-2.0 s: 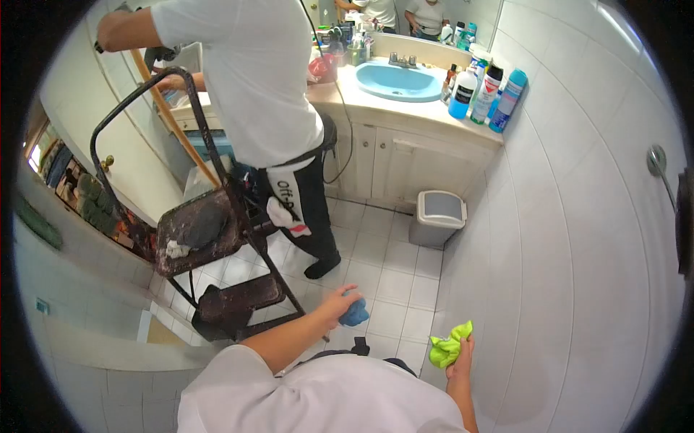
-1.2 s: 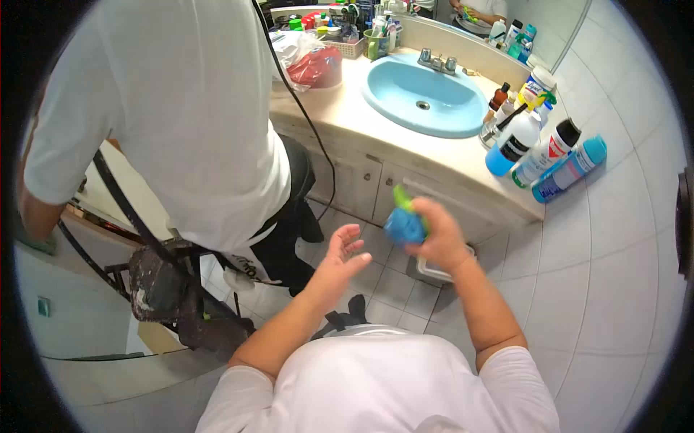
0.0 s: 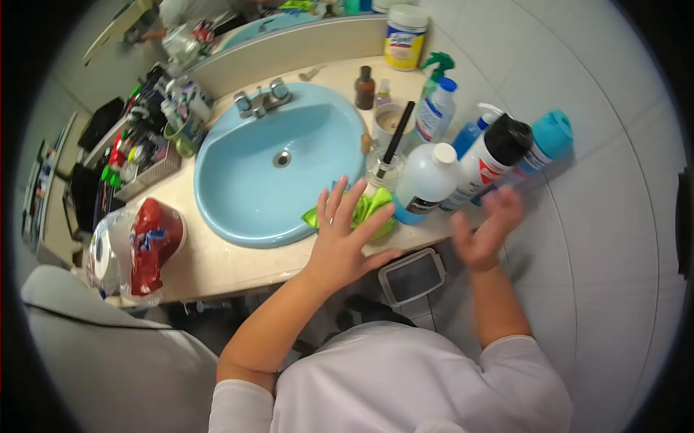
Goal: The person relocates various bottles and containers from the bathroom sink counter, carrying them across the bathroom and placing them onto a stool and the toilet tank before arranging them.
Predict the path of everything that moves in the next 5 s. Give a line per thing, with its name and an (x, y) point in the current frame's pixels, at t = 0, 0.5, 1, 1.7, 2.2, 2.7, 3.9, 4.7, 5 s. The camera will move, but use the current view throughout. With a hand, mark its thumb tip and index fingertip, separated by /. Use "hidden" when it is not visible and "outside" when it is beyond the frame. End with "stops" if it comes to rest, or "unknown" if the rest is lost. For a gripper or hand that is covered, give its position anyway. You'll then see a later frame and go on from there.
white-capped bottle of blue liquid: (424, 183) (424, 179) (417, 192) (459, 354) outside outside outside outside outside
white aerosol can with black cap: (486, 162) (485, 166) (501, 257) (421, 420) outside outside outside outside outside
left hand: (391, 251)/(392, 205) (448, 203)/(421, 133) (436, 221)/(424, 157) (460, 393)/(495, 345) outside outside outside outside outside
right hand: (456, 213)/(489, 193) (483, 163)/(540, 135) (498, 274)/(554, 255) (422, 431)/outside outside outside outside outside outside

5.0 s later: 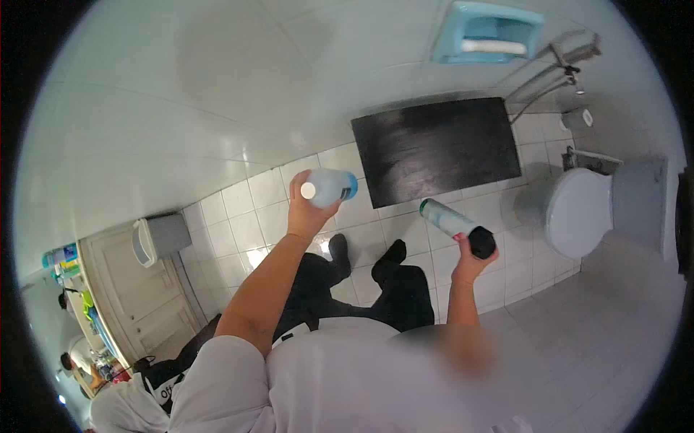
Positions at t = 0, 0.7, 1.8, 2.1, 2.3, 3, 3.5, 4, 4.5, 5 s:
white-capped bottle of blue liquid: (329, 187) (316, 158) (348, 162) (368, 165) (394, 161) (415, 158) (412, 148) hidden hidden hidden
white aerosol can with black cap: (457, 226) (437, 165) (436, 126) (430, 130) stops
left hand: (336, 202)/(308, 170) (329, 165)/(302, 150) (353, 173)/(341, 148) (371, 177)/(359, 151) (379, 181)/(368, 152) (337, 154)/(326, 145) (338, 154)/(328, 146) (336, 220)/(331, 201) (188, 316)/(192, 316) (248, 333)/(251, 331)
right hand: (462, 234)/(491, 237) (443, 183)/(446, 172) (397, 156)/(416, 132) (380, 177)/(381, 143) (408, 180)/(411, 149) (409, 152)/(429, 137) (407, 149)/(424, 135) (437, 196)/(441, 178) (358, 178)/(352, 158) (214, 167)/(213, 154)

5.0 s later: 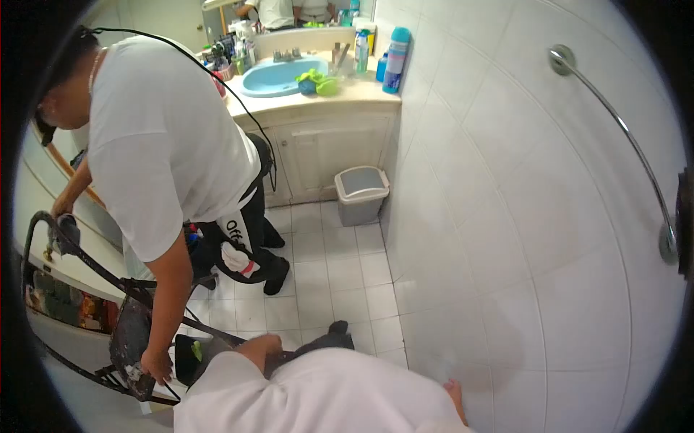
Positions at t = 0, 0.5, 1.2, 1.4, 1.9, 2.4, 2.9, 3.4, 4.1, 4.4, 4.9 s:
teal Lysol aerosol can: (396, 61) (396, 61) (401, 64) (403, 67) (412, 75) (415, 88) (416, 145) (383, 283) (313, 377) (265, 382) outside
clear bottle with blue cap: (361, 52) (361, 52) (361, 52) (361, 52) (361, 52) (366, 52) (368, 17) (403, 62) (450, 319) (447, 397) outside
green spray bottle: hidden hidden (359, 33) (359, 33) (359, 33) (357, 45) (364, 31) (399, 82) (479, 320) (476, 406) outside
left hand: (280, 350)/(278, 345) (342, 166)/(340, 163) (324, 42)/(326, 39) (351, 39)/(352, 30) (363, 43)/(370, 27) (370, 44)/(372, 38) (372, 2)/outside (408, 47)/(412, 44) (461, 310)/(480, 306) (455, 401)/(474, 401) outside
right hand: (440, 381)/(448, 374) (429, 275)/(433, 265) (392, 40)/(412, 31) (386, 44)/(409, 36) (387, 48)/(410, 48) (391, 58)/(401, 57) (401, 107)/(433, 106) (383, 248)/(407, 276) (328, 377)/(314, 404) (278, 390)/(251, 405) outside

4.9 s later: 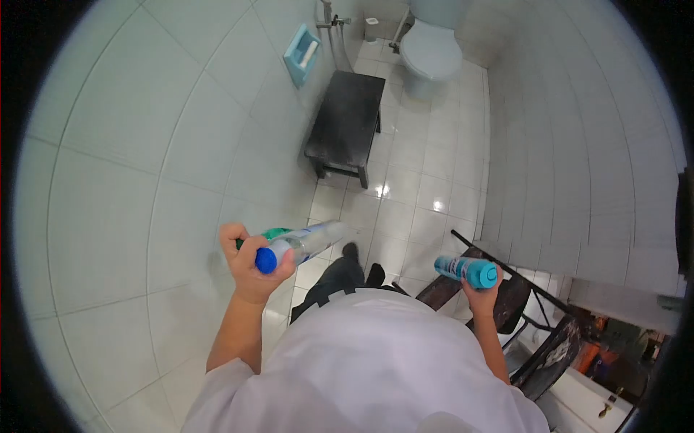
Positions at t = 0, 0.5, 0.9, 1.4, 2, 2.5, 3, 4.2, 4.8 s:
teal Lysol aerosol can: (466, 270) (476, 184) (456, 158) (401, 137) (356, 151) (349, 148) (343, 150) (350, 157) (354, 141)
clear bottle with blue cap: (298, 246) (306, 171) (317, 189) (350, 204) (327, 191) (326, 177) (334, 171) (313, 184) (312, 183)
green spray bottle: (272, 235) (280, 148) (290, 175) (328, 218) (327, 229) (327, 217) (332, 213) (323, 223) (322, 222)
left hand: (290, 250)/(266, 243) (303, 167)/(282, 160) (319, 181)/(296, 180) (348, 199)/(334, 206) (327, 194)/(321, 203) (330, 180)/(320, 187) (341, 176)/(328, 180) (319, 183)/(306, 192) (321, 185)/(307, 191)
right hand: (464, 278)/(493, 261) (473, 193)/(494, 172) (460, 169)/(463, 138) (410, 125)/(414, 116) (380, 127)/(376, 123) (347, 149)/(338, 136) (352, 152)/(345, 142) (351, 150)/(343, 132) (353, 135)/(345, 114)

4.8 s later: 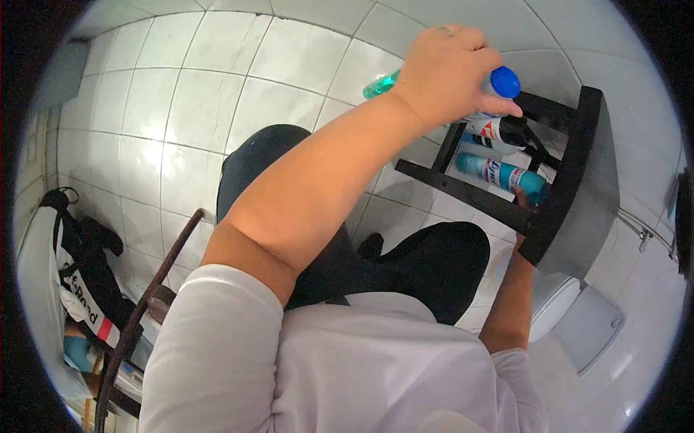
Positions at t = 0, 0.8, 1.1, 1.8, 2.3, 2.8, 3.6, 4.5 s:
teal Lysol aerosol can: (502, 175) (534, 157) (528, 158) (527, 156) hidden hidden hidden hidden
clear bottle with blue cap: (496, 88) (504, 96) (502, 98) (501, 102) (478, 116) (563, 398) hidden hidden
left hand: (508, 115)/(492, 70) (512, 116)/(501, 74) (511, 120)/(503, 80) (508, 126)/(502, 85) (481, 138)/(472, 99) unknown
right hand: (522, 181)/(549, 176) (540, 160)/(558, 163) (541, 162)/(558, 164) (533, 159)/(547, 163) (476, 178)/(508, 150) outside/(599, 411) unknown

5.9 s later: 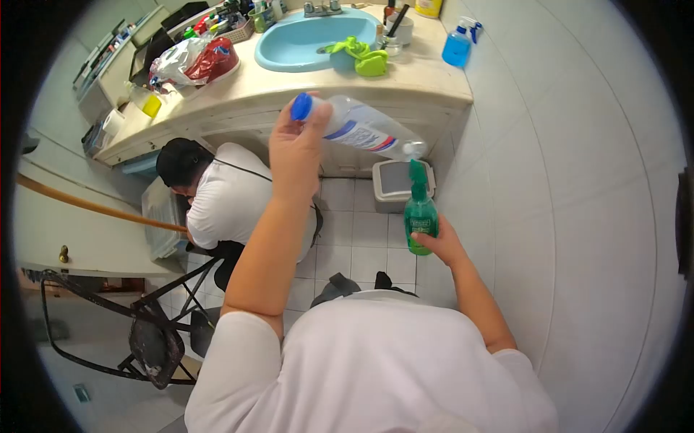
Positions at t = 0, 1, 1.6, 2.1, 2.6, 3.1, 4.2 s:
clear bottle with blue cap: (356, 126) (415, 43) stops
green spray bottle: (420, 214) (432, 113) (412, 85) (345, 106) (346, 127) (449, 61) (452, 36)
left hand: (328, 104)/(322, 93) (422, 22)/(421, 8) (387, 28)/(391, 27) (301, 81)/(312, 81) (304, 111)/(311, 117) (340, 84)/(346, 96) (392, 50)/(389, 30)
right hand: (412, 234)/(418, 213) (422, 114)/(435, 103) (409, 85)/(402, 77) (335, 111)/(323, 96) (350, 130)/(337, 122) (452, 42)/(458, 39) (415, 73)/(439, 63)

